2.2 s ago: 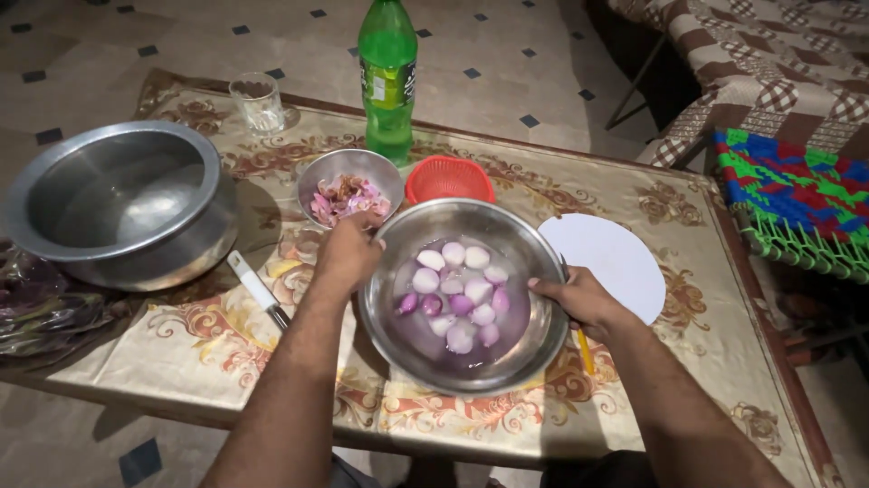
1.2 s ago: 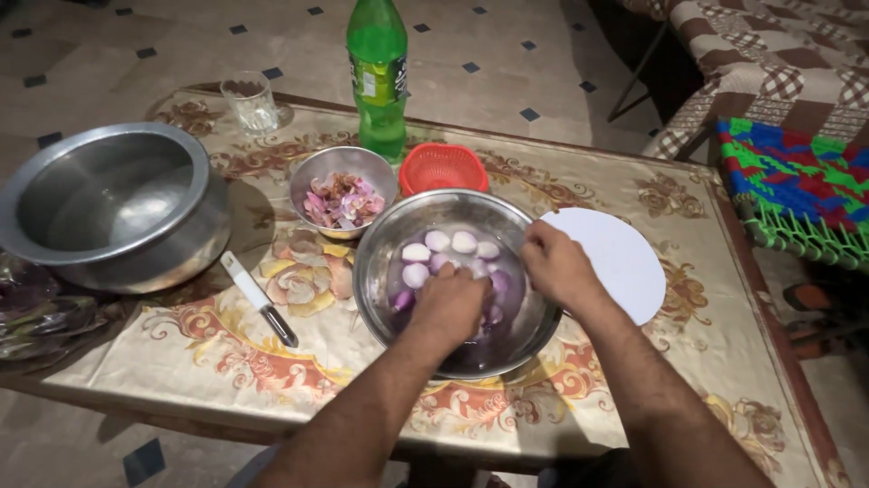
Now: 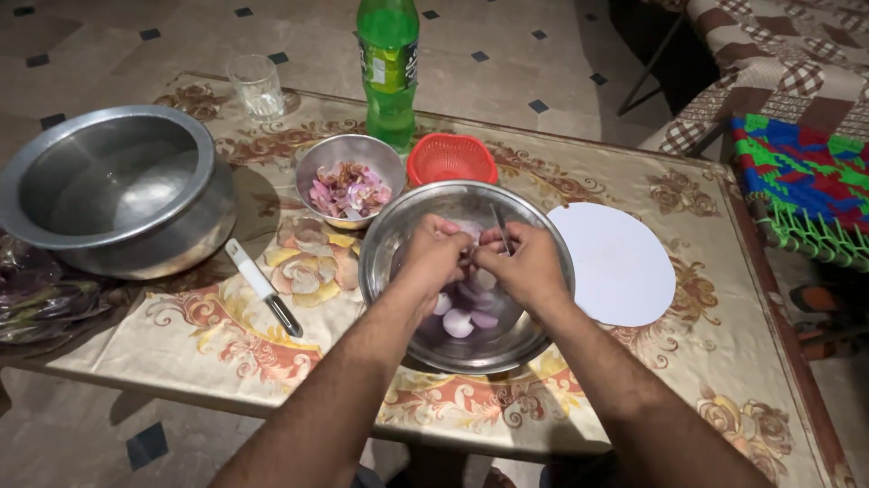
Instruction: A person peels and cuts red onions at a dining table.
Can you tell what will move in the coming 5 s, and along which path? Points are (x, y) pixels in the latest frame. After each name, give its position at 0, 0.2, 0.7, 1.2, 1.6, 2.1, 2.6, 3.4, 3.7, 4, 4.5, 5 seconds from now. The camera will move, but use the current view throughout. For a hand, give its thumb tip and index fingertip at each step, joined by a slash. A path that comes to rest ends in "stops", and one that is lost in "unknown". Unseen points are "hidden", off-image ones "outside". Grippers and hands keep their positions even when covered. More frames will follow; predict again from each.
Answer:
yellow-handled knife: (508, 249) (518, 259) (530, 271) (516, 237) (498, 215) (487, 215) (481, 216) (485, 230) hidden hidden hidden hidden
peeled red onion half: (467, 251) (471, 246) (449, 252) (471, 231) (467, 217) (473, 222) (471, 226) (474, 228) (474, 230) (473, 230) (476, 227) (474, 223)
left hand: (467, 238)/(456, 231) (473, 236)/(458, 227) (453, 268)/(452, 261) (470, 230)/(473, 224) (468, 217)/(472, 205) (473, 220)/(475, 214) (474, 223)/(472, 216) (469, 222)/(469, 216) (469, 221)/(465, 218) (467, 224)/(465, 221) (471, 222)/(471, 218) (466, 219)/(464, 215)
right hand: (479, 253)/(484, 243) (479, 248)/(485, 241) (487, 247)/(484, 237) (519, 222)/(506, 228) (505, 218)/(496, 221) (487, 224)/(499, 245) (484, 225)/(484, 245) (487, 230)/(481, 240) (484, 227)/(481, 248) (486, 229)/(492, 252) (490, 229)/(480, 235) (489, 225)/(489, 245)

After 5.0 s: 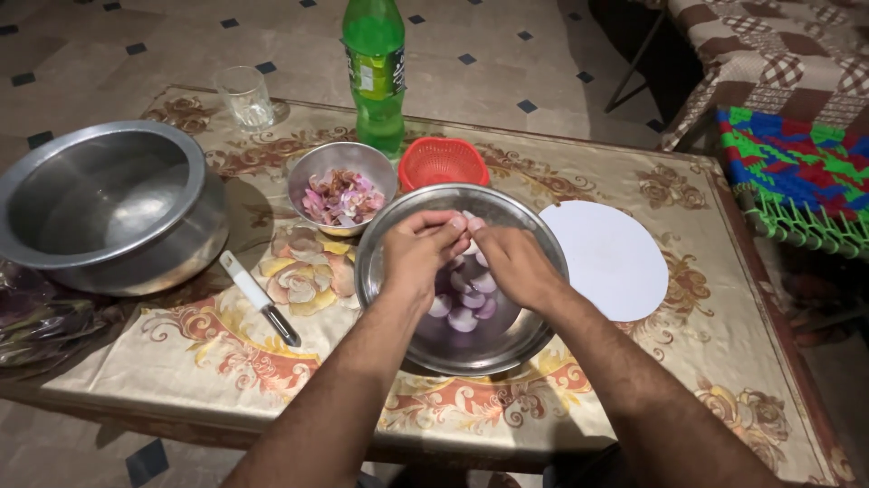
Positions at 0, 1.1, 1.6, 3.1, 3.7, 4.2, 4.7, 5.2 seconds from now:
yellow-handled knife: hidden hidden hidden hidden hidden (492, 232) (532, 245) hidden
left hand: (455, 221)/(454, 217) (459, 221)/(457, 219) (467, 219)/(465, 217) (461, 218)/(457, 212) (462, 217)/(451, 211) (464, 228)/(452, 217) (446, 268)/(453, 258) (474, 291)/(484, 277)
right hand: (479, 227)/(480, 246) (478, 225)/(475, 245) (485, 216)/(492, 261) (488, 219)/(502, 260) (475, 217)/(467, 242) (500, 210)/(505, 260) (506, 265)/(527, 261) (619, 253)/(637, 257)

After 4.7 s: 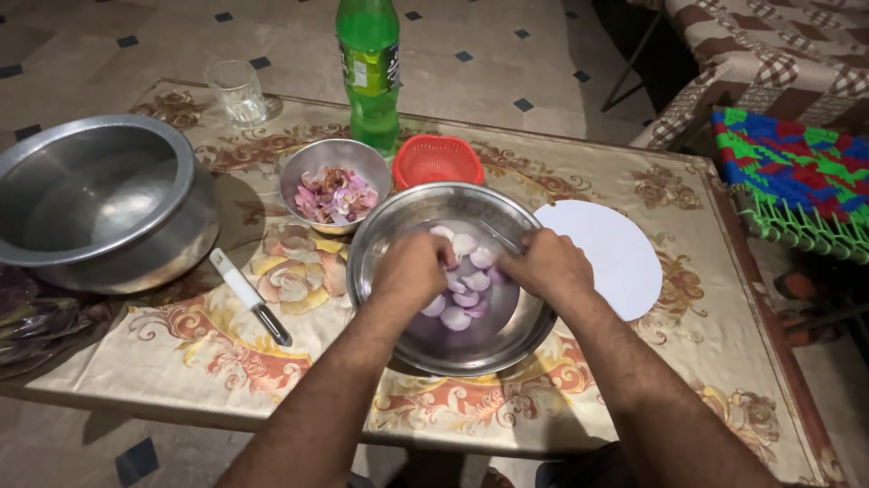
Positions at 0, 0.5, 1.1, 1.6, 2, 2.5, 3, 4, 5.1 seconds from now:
wide steel bowl: (452, 278) (452, 278) (452, 278) (455, 282) (506, 274) (568, 278) stops
yellow-handled knife: (527, 243) hidden hidden (745, 227) (761, 244) (725, 230) (570, 295) (426, 303) (428, 303)
round white cutting board: (599, 259) (599, 259) (599, 257) (650, 224) (680, 191) (625, 202) (459, 267) (372, 348) (372, 348)
peeled red onion half: hidden hidden (424, 246) (383, 276) (433, 274) (498, 283) (331, 214) (370, 282) (381, 326)
left hand: (441, 266)/(448, 256) (468, 289)/(478, 275) (421, 256)/(429, 237) (387, 279)/(385, 265) (438, 274)/(437, 268) (503, 278)/(502, 268) (336, 216)/(331, 200) (367, 286)/(371, 270) (368, 335)/(362, 304)
right hand: (500, 263)/(522, 259) (613, 251)/(632, 255) (606, 276)/(647, 289) (696, 220)/(712, 222) (745, 204)/(742, 209) (701, 197)/(691, 211) (532, 223)/(532, 227) (427, 316)/(448, 284) (434, 323)/(433, 306)

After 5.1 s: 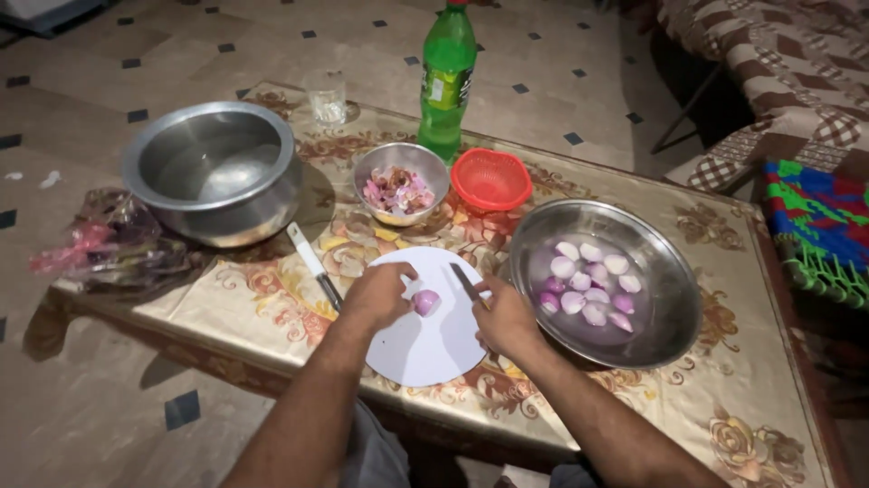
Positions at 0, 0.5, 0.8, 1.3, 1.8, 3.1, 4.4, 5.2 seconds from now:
yellow-handled knife: (471, 289) (464, 298) (463, 309) (453, 311) (443, 312) (461, 315) (470, 287) (468, 291)
peeled red onion half: (425, 302) (425, 302) (435, 299) (434, 297) (431, 299) (429, 292) (449, 276) (446, 278)
left hand: (415, 309)/(413, 282) (416, 315)/(419, 287) (436, 308)/(438, 293) (436, 304)/(435, 290) (434, 307)/(435, 289) (434, 301)/(431, 282) (453, 283)/(451, 268) (452, 281)/(445, 270)
right hand: (475, 306)/(475, 292) (467, 313)/(474, 296) (461, 326)/(468, 307) (452, 327)/(455, 303) (447, 326)/(444, 302) (458, 330)/(463, 304) (467, 298)/(475, 278) (467, 298)/(473, 278)

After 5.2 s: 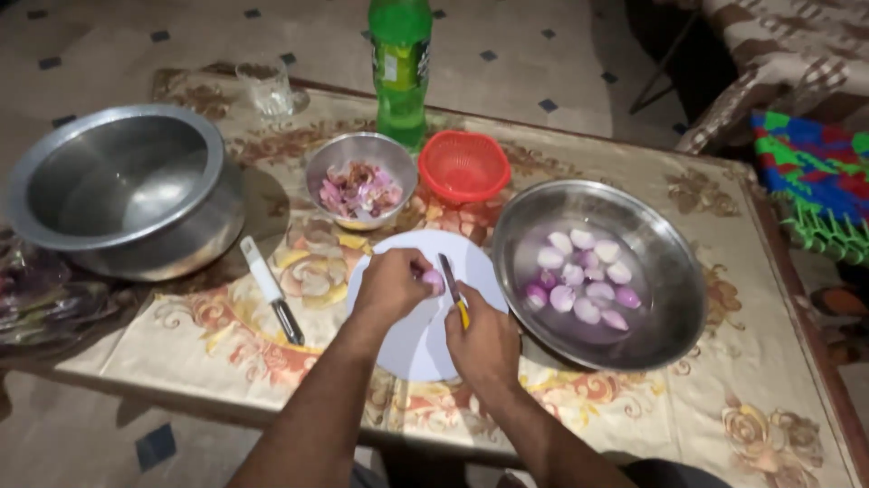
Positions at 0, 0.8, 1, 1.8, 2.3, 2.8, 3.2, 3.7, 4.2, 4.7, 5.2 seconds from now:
right hand: (455, 303)/(460, 278) (451, 306)/(455, 276) (451, 307)/(453, 278) (447, 315)/(447, 285) (449, 319)/(454, 283) (447, 316)/(450, 280) (447, 314)/(445, 277) (448, 319)/(452, 279) (446, 314)/(448, 276) (447, 311)/(444, 270) (450, 309)/(441, 274)

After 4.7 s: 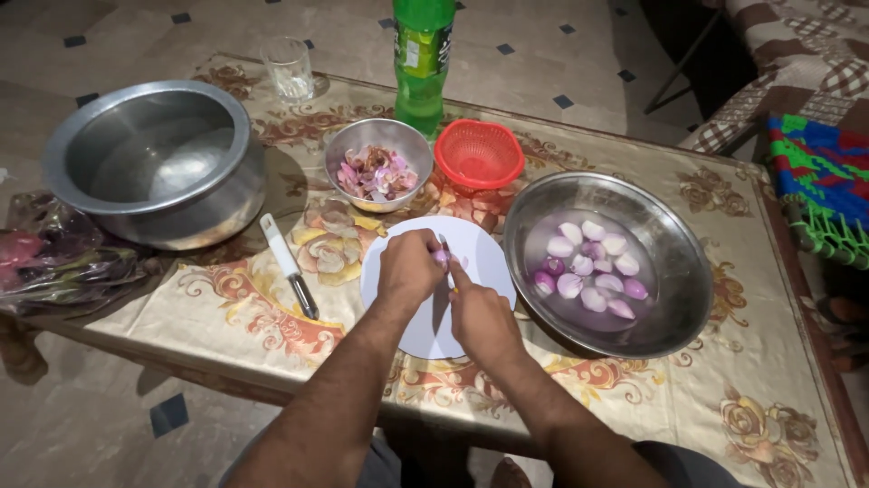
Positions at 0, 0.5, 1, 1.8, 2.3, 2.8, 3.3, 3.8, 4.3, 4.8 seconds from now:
right hand: (453, 295)/(451, 256) (456, 293)/(448, 260) (466, 319)/(464, 279) (461, 284)/(452, 261) (461, 295)/(449, 270) (464, 291)/(449, 266) (470, 314)/(456, 276) (470, 314)/(464, 287) (458, 290)/(451, 261) (457, 300)/(450, 274)

